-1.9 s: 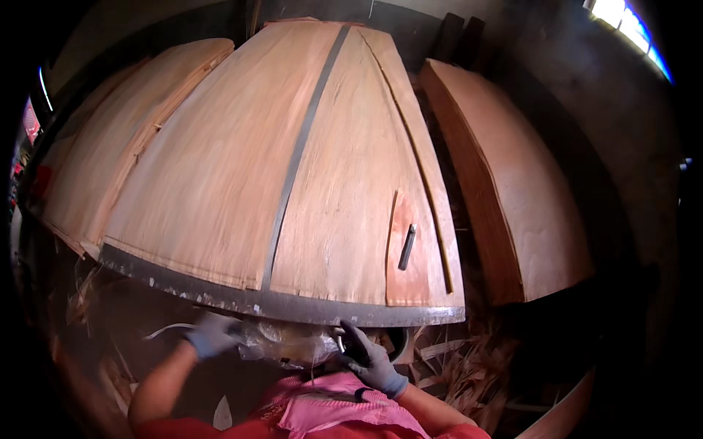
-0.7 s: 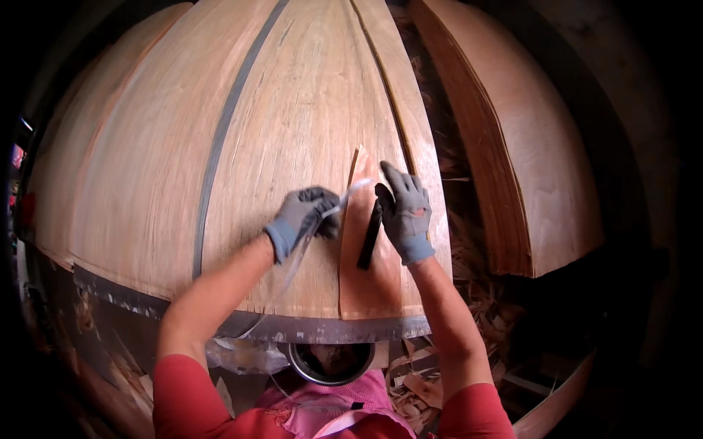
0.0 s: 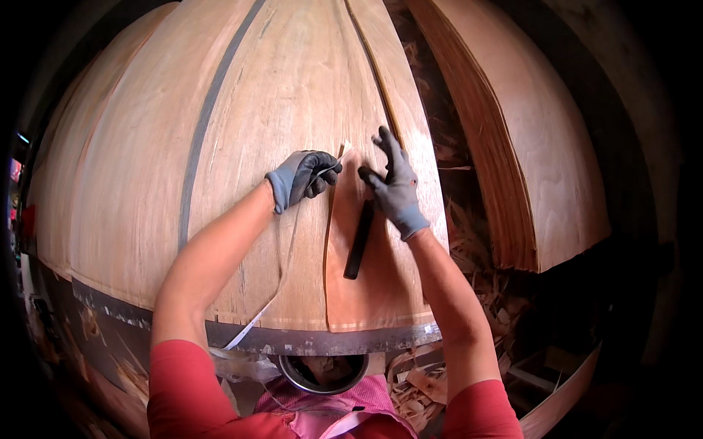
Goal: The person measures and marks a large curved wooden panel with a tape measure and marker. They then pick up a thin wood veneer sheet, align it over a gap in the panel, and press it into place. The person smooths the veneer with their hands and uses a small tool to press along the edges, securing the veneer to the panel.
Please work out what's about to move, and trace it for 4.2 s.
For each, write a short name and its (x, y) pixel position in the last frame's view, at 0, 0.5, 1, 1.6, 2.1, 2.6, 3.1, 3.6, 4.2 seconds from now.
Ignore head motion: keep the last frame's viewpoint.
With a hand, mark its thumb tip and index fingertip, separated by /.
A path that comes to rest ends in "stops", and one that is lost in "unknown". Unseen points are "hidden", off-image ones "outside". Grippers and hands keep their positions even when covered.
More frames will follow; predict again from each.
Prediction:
long white paper tape strip: (288, 252) (269, 247) (283, 244) (271, 270) (263, 279) (261, 317) (289, 325) (373, 360) (347, 382)
left hand: (329, 160)/(338, 170) (339, 167)/(343, 170) (335, 162)/(336, 169) (296, 207)/(300, 217) (297, 231)/(295, 238) (375, 246)/(370, 257) (336, 268)/(337, 276) (366, 359)/(366, 354) (335, 386)/(335, 378)
right hand: (366, 167)/(381, 134) (370, 150)/(371, 146) (359, 174)/(360, 152) (360, 169)/(350, 151) (335, 253)/(327, 229) (404, 268)/(424, 233) (389, 270)/(383, 247) (386, 260)/(388, 234) (309, 265)/(306, 233)

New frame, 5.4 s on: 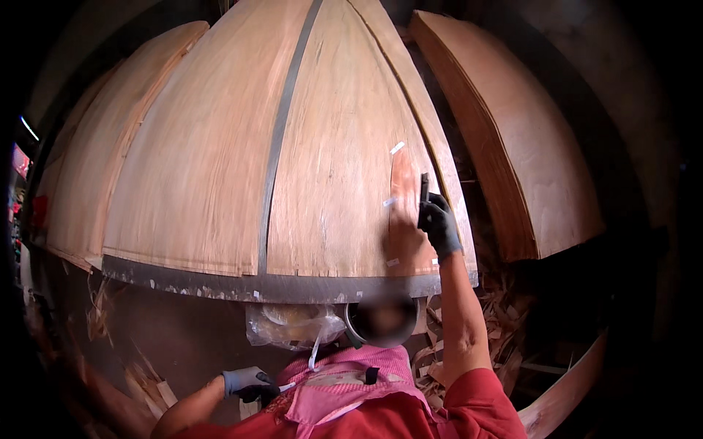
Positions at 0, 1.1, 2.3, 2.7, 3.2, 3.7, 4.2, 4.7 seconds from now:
black utility knife: (424, 195) (522, 329) (537, 161) (509, 111) (492, 81) (467, 54) (415, 22) (359, 3)
long white paper tape strip: (308, 362) (462, 339) (514, 163) (497, 134) (483, 100) (447, 68) (393, 35) (372, 36)
left hand: (271, 392)/(274, 394) (489, 345)/(484, 343) (518, 164)/(509, 159) (498, 136)/(490, 133) (483, 103)/(484, 107) (447, 65)/(448, 70) (383, 26)/(383, 28) (348, 18)/(349, 23)
right hand: (424, 205)/(422, 200) (517, 335)/(510, 333) (531, 173)/(520, 173) (502, 127)/(499, 128) (488, 94)/(486, 95) (465, 64)/(460, 63) (416, 33)/(408, 28) (358, 13)/(348, 5)

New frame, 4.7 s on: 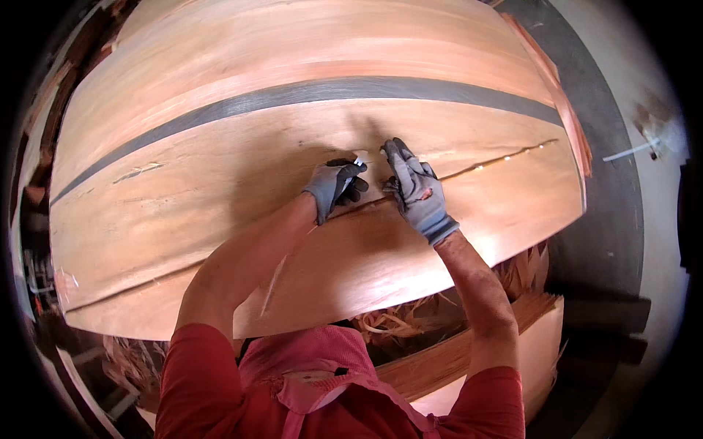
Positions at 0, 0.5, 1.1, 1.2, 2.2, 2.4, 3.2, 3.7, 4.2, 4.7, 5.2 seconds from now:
black utility knife: (389, 176) (405, 175) (410, 178) (411, 179) (356, 153) (353, 166) (189, 205) (198, 202) (155, 225) stops
long white paper tape strip: (297, 241) (318, 238) (293, 247) (282, 242) (274, 240) (281, 246) (194, 250) (116, 263) (187, 368) (258, 427) hidden
left hand: (362, 166)/(364, 174) (345, 183)/(345, 201) (337, 179)/(335, 196) (325, 173)/(325, 189) (286, 197)/(292, 209) (291, 198)/(298, 209) (173, 201)/(181, 205) (113, 257)/(120, 255) (239, 428)/(245, 423) (237, 411)/(236, 399) (204, 387)/(200, 382)
right hand: (394, 185)/(390, 147) (376, 180)/(364, 154) (374, 193)/(354, 174) (374, 193)/(355, 174) (322, 181)/(303, 166) (320, 193)/(299, 178) (190, 197)/(169, 191) (199, 195)/(180, 193) (156, 221)/(140, 214) (159, 215)/(144, 209) (155, 217)/(139, 213)

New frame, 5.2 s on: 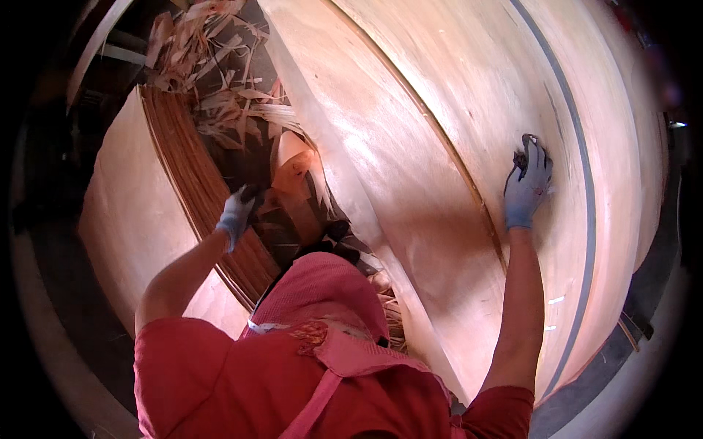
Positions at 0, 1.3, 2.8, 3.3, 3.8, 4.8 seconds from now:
black utility knife: (521, 162) outside outside outside outside outside
reddish veneer sheet with knot hole: (93, 44) (93, 44) (93, 44) outside outside outside
left hand: (253, 199)/(251, 187) (203, 118)/(202, 112) outside outside outside outside
right hand: (522, 160)/(527, 138) outside outside outside outside outside

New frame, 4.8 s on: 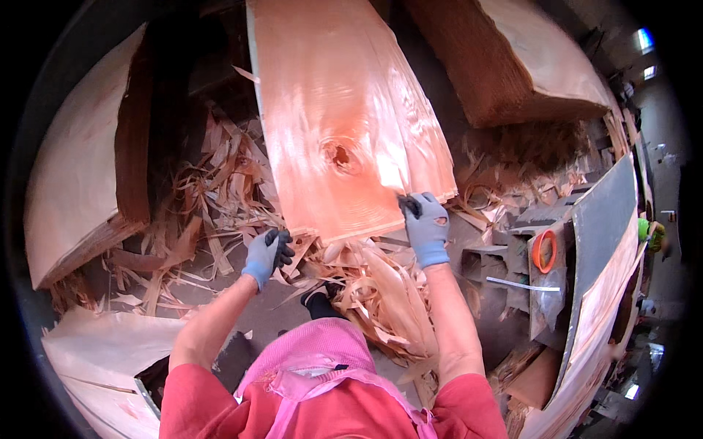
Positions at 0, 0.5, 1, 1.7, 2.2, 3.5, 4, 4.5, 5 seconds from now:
black utility knife: (406, 204) (314, 289) (264, 360) (319, 196) hidden (206, 391) (225, 422) outside outside
reddish veneer sheet with knot hole: (341, 110) (280, 132) (227, 239) (264, 252) (140, 302) (180, 372) (162, 398) (151, 385) (110, 383)
left hand: (286, 234)/(289, 241) (219, 349)/(226, 339) (213, 355)/(231, 347) (228, 391)/(237, 385) outside outside outside outside outside
right hand: (404, 208)/(410, 205) (297, 293)/(298, 292) (258, 361)/(257, 358) (289, 205)/(291, 188) unknown

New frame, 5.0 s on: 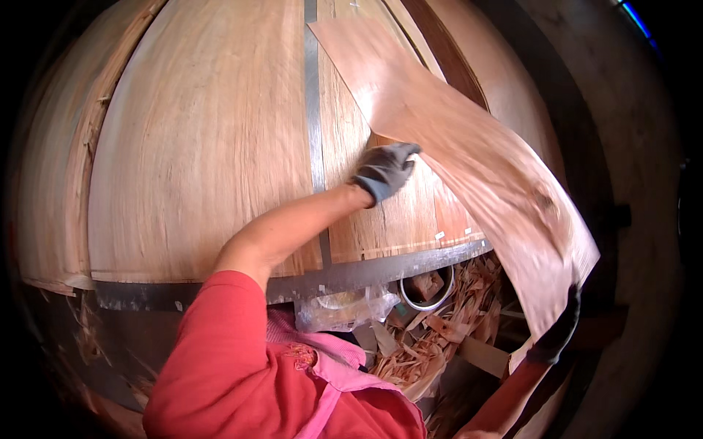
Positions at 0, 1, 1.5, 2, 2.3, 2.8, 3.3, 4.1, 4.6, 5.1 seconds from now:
black utility knife: (448, 307) (419, 277) (430, 255) (426, 257) (425, 260) (428, 261) (332, 275) (355, 288) (348, 292) (443, 271)
reddish veneer sheet with knot hole: (467, 154) (388, 145) (386, 155) (384, 161) (386, 155) (383, 150) (365, 140) (364, 115) (348, 117) (368, 134)
left hand: (413, 163)/(417, 147) (341, 120)/(340, 109) (327, 101)/(325, 88) (364, 145)/(368, 118) (367, 135)/(368, 109) (365, 111)/(365, 93) (362, 104)/(363, 91) (350, 120)/(350, 99) (349, 124)/(347, 100) (373, 123)/(365, 98)
right hand: (566, 296)/(562, 281) (413, 266)/(410, 273) (416, 249)/(416, 254) (411, 254)/(410, 257) (410, 255)/(408, 258) (415, 256)/(412, 262) (338, 277)/(346, 248) (357, 285)/(359, 258) (359, 291)/(363, 266) (445, 267)/(446, 263)

